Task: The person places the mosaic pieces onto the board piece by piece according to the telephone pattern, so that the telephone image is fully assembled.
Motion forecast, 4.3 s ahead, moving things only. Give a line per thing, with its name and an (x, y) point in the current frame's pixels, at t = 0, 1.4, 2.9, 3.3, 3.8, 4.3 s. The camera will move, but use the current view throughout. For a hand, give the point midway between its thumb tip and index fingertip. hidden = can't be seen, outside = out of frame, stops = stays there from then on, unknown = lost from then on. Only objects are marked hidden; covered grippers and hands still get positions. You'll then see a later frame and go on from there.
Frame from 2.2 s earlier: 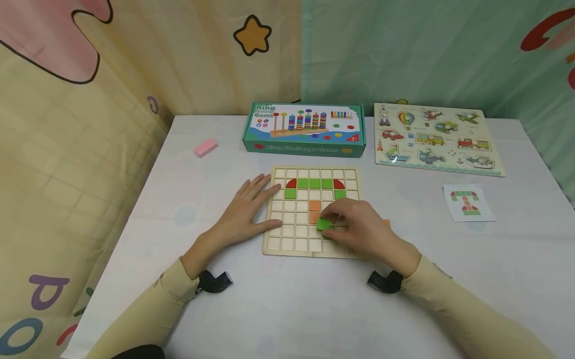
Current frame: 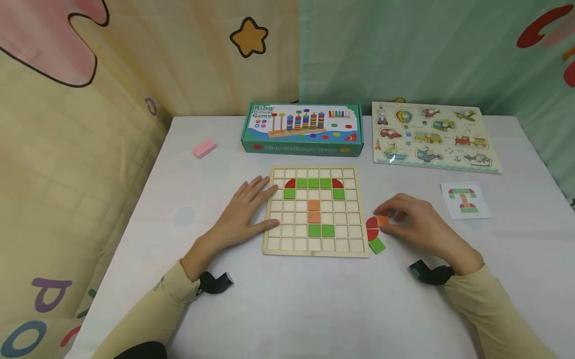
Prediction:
orange square tile: (383, 220) (384, 218) (317, 194) stops
right hand: (379, 224) (378, 220) (313, 187) (315, 195) (313, 222) (355, 216)

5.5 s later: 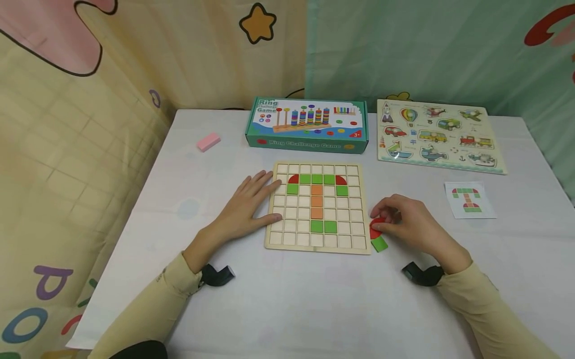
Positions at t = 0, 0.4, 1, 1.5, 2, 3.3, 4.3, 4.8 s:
red quarter-circle tile: (376, 223) (373, 214) (338, 211) (333, 213) stops
red quarter-circle tile: (375, 233) (375, 233) (375, 233) (375, 233) (375, 233) (375, 233) (379, 232) (341, 215)
right hand: (374, 224) (372, 216) (338, 212) (333, 215) (328, 218) (372, 237) (374, 236) (338, 216)

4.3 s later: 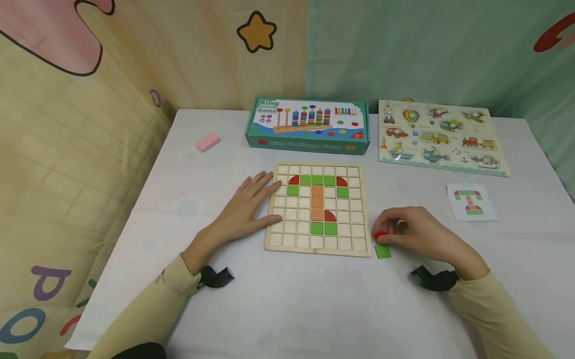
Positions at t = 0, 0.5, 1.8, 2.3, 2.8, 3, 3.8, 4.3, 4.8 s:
red quarter-circle tile: (380, 234) (341, 217) (305, 217) stops
green square tile: (383, 250) (383, 250) (383, 250) (383, 250) (383, 250) (383, 250) (383, 246) (334, 227) (305, 225)
right hand: (374, 238) (338, 218) (303, 219) (341, 230) (373, 240) (376, 246) (375, 246) (336, 227) (297, 224)

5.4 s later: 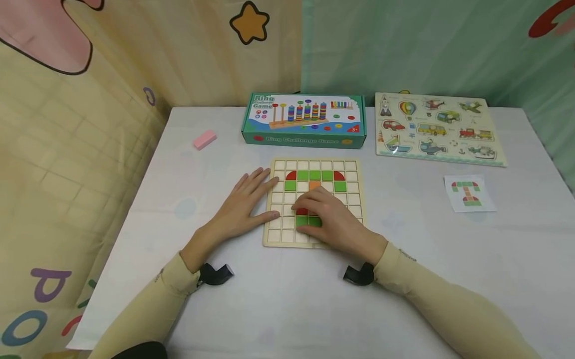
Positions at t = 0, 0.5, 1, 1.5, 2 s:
right hand: (293, 223) (301, 217) (340, 197) (331, 218) (339, 192)

